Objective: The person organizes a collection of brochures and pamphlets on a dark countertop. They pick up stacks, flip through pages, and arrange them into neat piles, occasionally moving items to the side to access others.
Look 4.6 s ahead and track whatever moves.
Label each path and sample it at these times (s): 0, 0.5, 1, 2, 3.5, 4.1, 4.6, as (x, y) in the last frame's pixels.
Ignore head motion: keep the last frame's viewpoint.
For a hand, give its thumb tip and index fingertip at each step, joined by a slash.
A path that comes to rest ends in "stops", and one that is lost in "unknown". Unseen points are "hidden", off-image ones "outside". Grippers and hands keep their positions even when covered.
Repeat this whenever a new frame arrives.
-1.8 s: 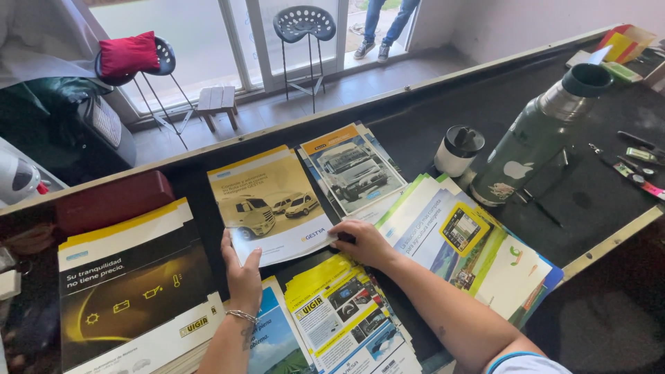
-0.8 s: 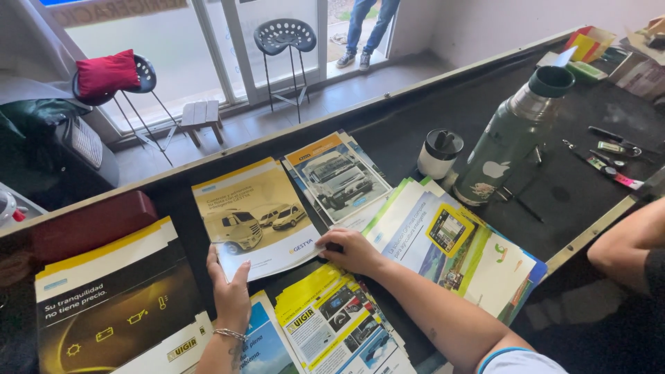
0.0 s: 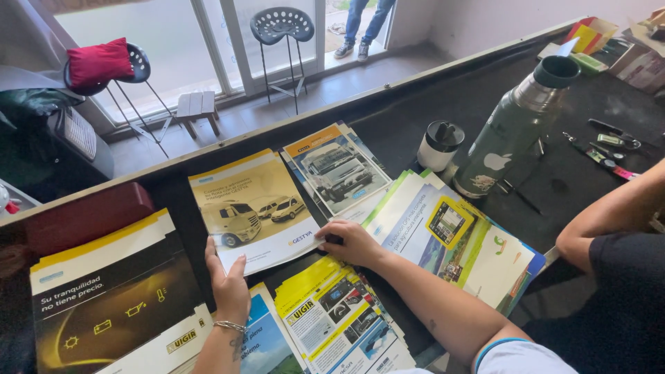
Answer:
stack of yellow Gestya truck brochures: (253, 211) (253, 210) (255, 209) (253, 209) (281, 172) (323, 254) (312, 228)
left hand: (242, 258)/(212, 239) (241, 256)/(211, 237) (243, 254)/(210, 242) (239, 255)/(209, 239) (262, 252)/(251, 228) (284, 266)/(265, 240) (273, 258)/(263, 244)
right hand: (320, 246)/(316, 238) (322, 245)/(316, 234) (320, 245)/(316, 234) (319, 243)/(314, 230) (341, 213)/(331, 204) (341, 227)/(342, 209) (329, 233)/(331, 209)

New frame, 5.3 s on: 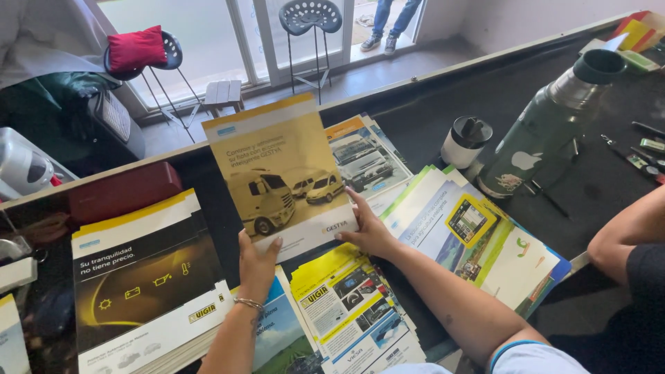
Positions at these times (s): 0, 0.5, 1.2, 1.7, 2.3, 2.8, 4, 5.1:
stack of yellow Gestya truck brochures: (283, 179) (281, 200) stops
left hand: (286, 242)/(256, 230) (271, 234)/(238, 225) (269, 238)/(250, 225) (275, 243)/(263, 227) (275, 245)/(271, 234) stops
right hand: (337, 240)/(346, 186) (338, 234)/(340, 200) (339, 228)/(333, 220) stops

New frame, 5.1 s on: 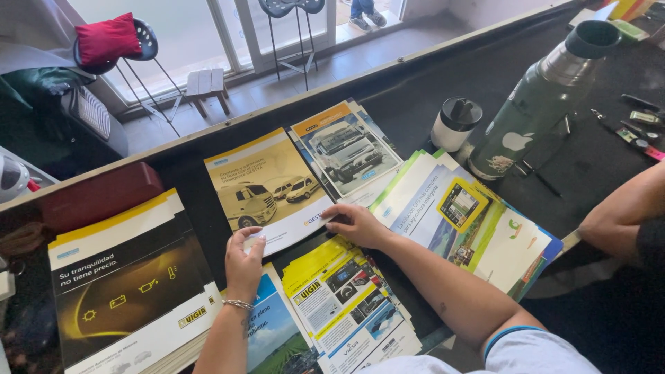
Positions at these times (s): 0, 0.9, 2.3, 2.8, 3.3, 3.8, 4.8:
stack of green and white GPS brochures: (460, 223) (460, 223) (452, 236) (444, 231) (479, 197) (406, 237) (340, 210)
left hand: (264, 239)/(262, 231) (268, 242)/(261, 229) (258, 258)/(237, 235) (255, 262)/(236, 238) (289, 264)/(262, 232) (334, 288)/(341, 282) (282, 262)/(280, 249)
right hand: (327, 226)/(320, 215) (329, 227)/(322, 216) (418, 186)/(448, 156) (433, 172)/(448, 156) (575, 178)/(603, 172) (446, 221)/(475, 214) (359, 214)/(371, 195)

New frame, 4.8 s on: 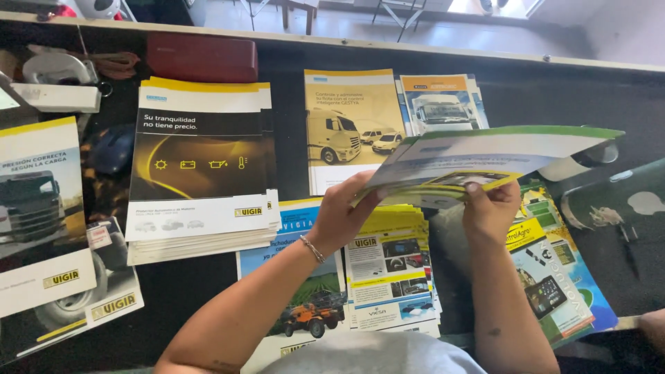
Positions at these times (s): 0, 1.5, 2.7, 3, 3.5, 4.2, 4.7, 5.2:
stack of green and white GPS brochures: (478, 164) (422, 187) (423, 180) (425, 180) (420, 185) (432, 205) (418, 187) (401, 175)
left hand: (382, 188)/(389, 175) (362, 181)/(379, 175) (336, 155)/(341, 142) (349, 155)/(358, 141) (357, 165)/(354, 150) (389, 210)/(397, 172) (332, 159)/(348, 149) (316, 149)/(353, 141)
right hand: (465, 180)/(487, 167) (392, 187)/(377, 181) (416, 239)/(404, 230) (417, 239)/(407, 229) (425, 234)/(415, 224) (429, 233)/(420, 223) (421, 190)/(413, 179) (429, 185)/(422, 173)

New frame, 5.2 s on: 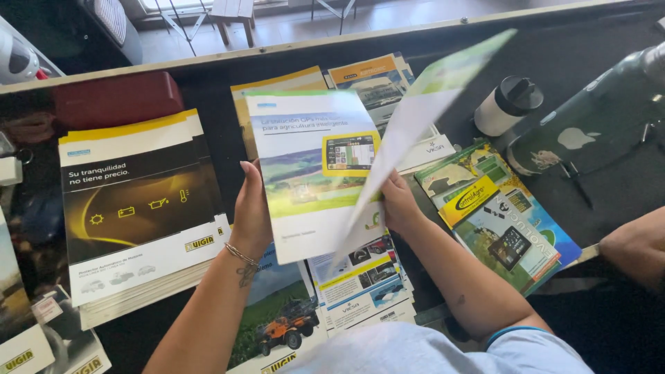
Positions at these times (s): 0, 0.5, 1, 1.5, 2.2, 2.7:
stack of green and white GPS brochures: (332, 171) (347, 134) (364, 217) (320, 219) (299, 140) (303, 140)
left hand: (242, 166)/(283, 148) (306, 195)/(292, 168) (305, 197)/(304, 181) (280, 189)/(278, 167) (278, 167)/(246, 158) (306, 189)/(265, 152)
right hand: (374, 171)/(365, 161) (399, 178)/(397, 162) (384, 186)/(387, 168) (377, 174)/(371, 157) (363, 181)/(366, 156) (369, 174)/(366, 165)

